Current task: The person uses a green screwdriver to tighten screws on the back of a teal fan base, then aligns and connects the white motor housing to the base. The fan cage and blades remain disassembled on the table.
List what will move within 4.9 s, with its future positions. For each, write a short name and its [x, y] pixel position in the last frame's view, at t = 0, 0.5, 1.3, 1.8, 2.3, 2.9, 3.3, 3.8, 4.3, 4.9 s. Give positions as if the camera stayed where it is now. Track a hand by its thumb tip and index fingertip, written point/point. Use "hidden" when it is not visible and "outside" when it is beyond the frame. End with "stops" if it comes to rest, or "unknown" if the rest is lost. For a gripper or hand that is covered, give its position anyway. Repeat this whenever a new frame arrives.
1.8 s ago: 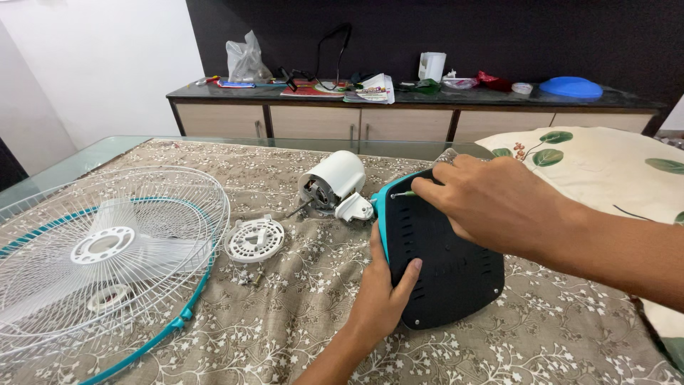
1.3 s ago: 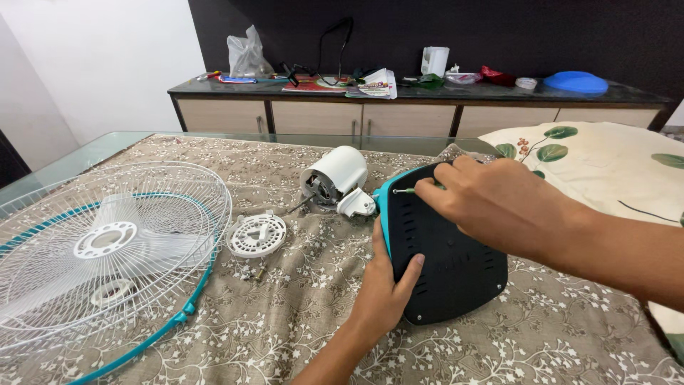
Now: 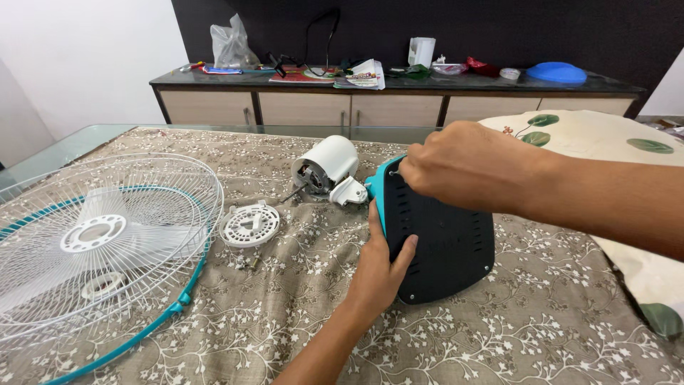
teal fan base with black bottom plate: [436, 229] [433, 229] [430, 228] [433, 229] [431, 229] [431, 228] [434, 228] [430, 234] [423, 235] [429, 228]
right hand: [439, 172]/[434, 164] [407, 173]/[425, 188] [437, 171]/[428, 160] [409, 177]/[421, 182] [431, 172]/[434, 168] [414, 178]/[432, 183] [411, 171]/[422, 169] [429, 185]/[427, 177] [397, 179]/[416, 186] [420, 170]/[428, 175]

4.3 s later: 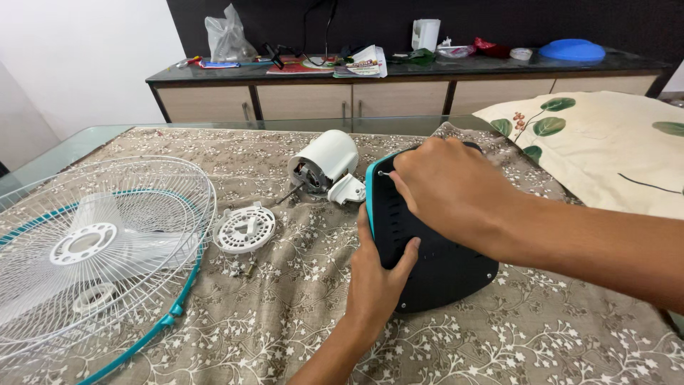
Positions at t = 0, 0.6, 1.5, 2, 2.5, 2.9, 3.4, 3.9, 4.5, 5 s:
green screwdriver: [388, 174] [410, 171] [497, 233] [499, 238] [494, 255] [493, 260] [491, 260] [486, 263] [519, 282] [526, 315]
left hand: [416, 243]/[366, 204] [413, 244]/[364, 201] [414, 245]/[394, 227] [413, 246]/[388, 223] [382, 230]/[350, 184] [375, 232]/[348, 176] [378, 232]/[347, 181] [381, 233]/[368, 206] [411, 265]/[395, 250] [416, 266]/[399, 256]
right hand: [395, 182]/[416, 188] [420, 171]/[430, 175] [459, 235]/[467, 233] [463, 239]/[474, 232] [463, 246]/[485, 204] [461, 252]/[482, 207] [463, 251]/[482, 204] [457, 250]/[478, 203] [513, 284]/[520, 278] [516, 315]/[514, 296]

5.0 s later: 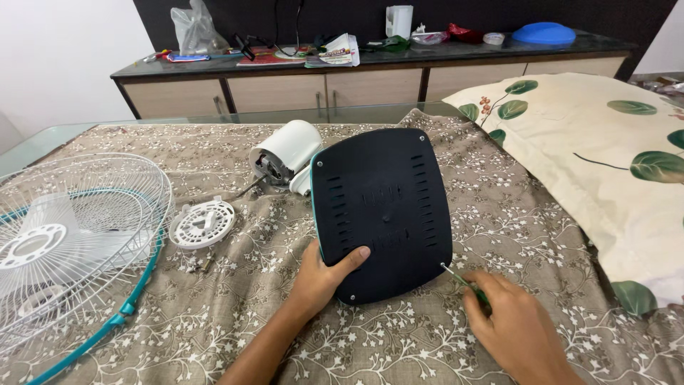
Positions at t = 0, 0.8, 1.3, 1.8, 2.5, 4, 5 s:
teal fan base with black bottom plate: [383, 216] [382, 215] [384, 214] [384, 215] [381, 213] [379, 215] [363, 222]
green screwdriver: [476, 292] [477, 282] [452, 268] [449, 268] [376, 313] [363, 306] [341, 176]
left hand: [366, 251]/[354, 242] [366, 252]/[360, 241] [364, 255]/[362, 235] [365, 256]/[364, 236] [364, 253]/[363, 234] [362, 251]/[360, 244] [345, 234]/[352, 236]
right hand: [465, 293]/[466, 275] [476, 299]/[463, 266] [481, 299]/[466, 272] [470, 301]/[467, 283] [382, 324]/[385, 309] [386, 336]/[389, 327] [351, 184]/[350, 172]

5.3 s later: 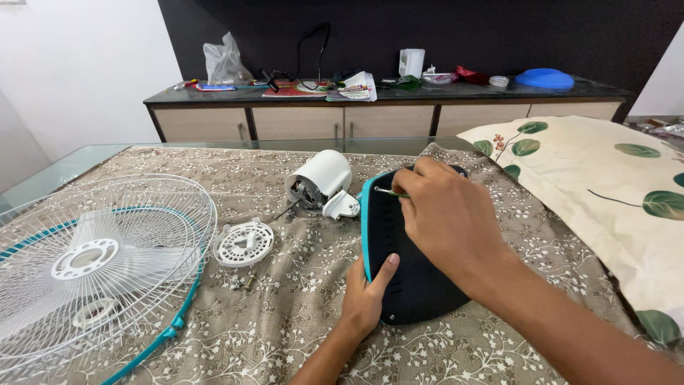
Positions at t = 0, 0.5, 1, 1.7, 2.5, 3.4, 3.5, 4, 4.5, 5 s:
teal fan base with black bottom plate: [406, 248] [407, 248] [416, 248] [411, 256] [421, 247] stops
green screwdriver: [395, 194] [389, 192] [382, 189] [419, 188] [461, 187] [478, 176] [480, 177] [476, 175] [471, 175] [469, 175]
left hand: [395, 256]/[395, 260] [405, 266]/[389, 244] [409, 273]/[388, 238] [409, 273]/[388, 237] [409, 274]/[393, 248] [408, 271]/[396, 250] [408, 271]/[396, 249] [409, 273]/[396, 251] [406, 287]/[401, 250] [403, 288]/[399, 254]
right hand: [402, 200]/[401, 190] [403, 197]/[396, 189] [418, 193]/[416, 193] [398, 201]/[399, 202] [465, 191]/[480, 197] [487, 179]/[495, 184] [487, 181]/[497, 186] [498, 185]/[499, 185] [498, 184]/[499, 187] [487, 190]/[489, 190]

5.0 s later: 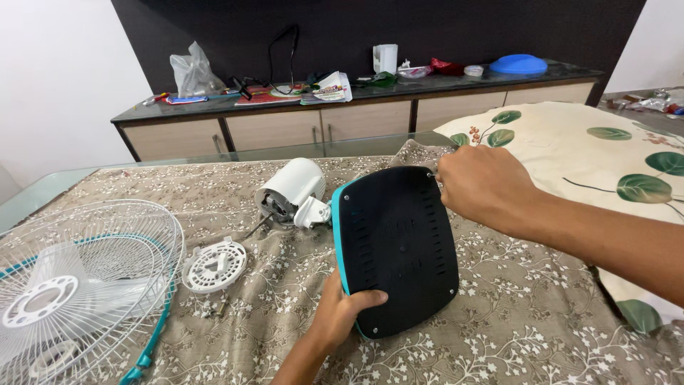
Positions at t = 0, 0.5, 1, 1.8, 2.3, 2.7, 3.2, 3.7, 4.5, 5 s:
teal fan base with black bottom plate: [397, 249] [394, 247] [394, 249] [399, 246] [422, 222] [434, 193] [444, 184] [450, 185] [456, 210] [443, 208]
green screwdriver: [436, 175] [486, 203] [538, 245] [548, 258] stops
left hand: [380, 300]/[375, 263] [382, 296]/[374, 266] [381, 295]/[372, 267] [395, 293]/[377, 268] [420, 314]/[405, 262] [381, 284]/[378, 264] [379, 290]/[364, 257] [399, 308]/[395, 275] [341, 267]/[337, 256] [266, 247]/[245, 227]
right hand: [456, 189]/[459, 188] [480, 206]/[483, 204] [534, 247]/[537, 228] [451, 275]/[465, 233] [417, 308]/[438, 233] [451, 258]/[476, 213] [482, 240]/[491, 215] [470, 232]/[490, 212] [457, 266]/[495, 223] [445, 264]/[485, 208]

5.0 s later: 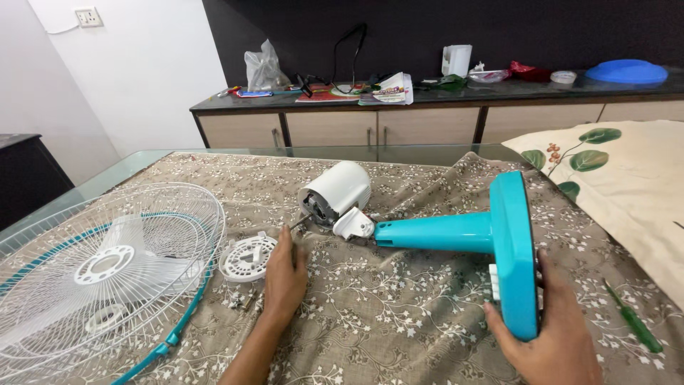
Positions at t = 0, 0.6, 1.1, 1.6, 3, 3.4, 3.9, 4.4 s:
teal fan base with black bottom plate: [496, 241] [503, 236] [525, 234] [524, 231] [567, 233] [567, 249] [562, 250] [561, 252]
white fan motor housing: [336, 192] [334, 189] [340, 193] [341, 192] [338, 194] [347, 234] [313, 251] [323, 256]
left hand: [300, 249]/[283, 226] [301, 244]/[282, 219] [308, 240]/[289, 218] [314, 244]/[303, 223] [322, 224]/[321, 234] [332, 269]/[334, 281] [313, 287]/[321, 299] [337, 308]/[343, 315]
right hand: [488, 306]/[550, 250] [503, 310]/[539, 260] [528, 292]/[565, 272] [526, 288]/[573, 265] [558, 274]/[584, 264] [570, 292]/[621, 263] [567, 295]/[616, 267] [570, 300]/[626, 268]

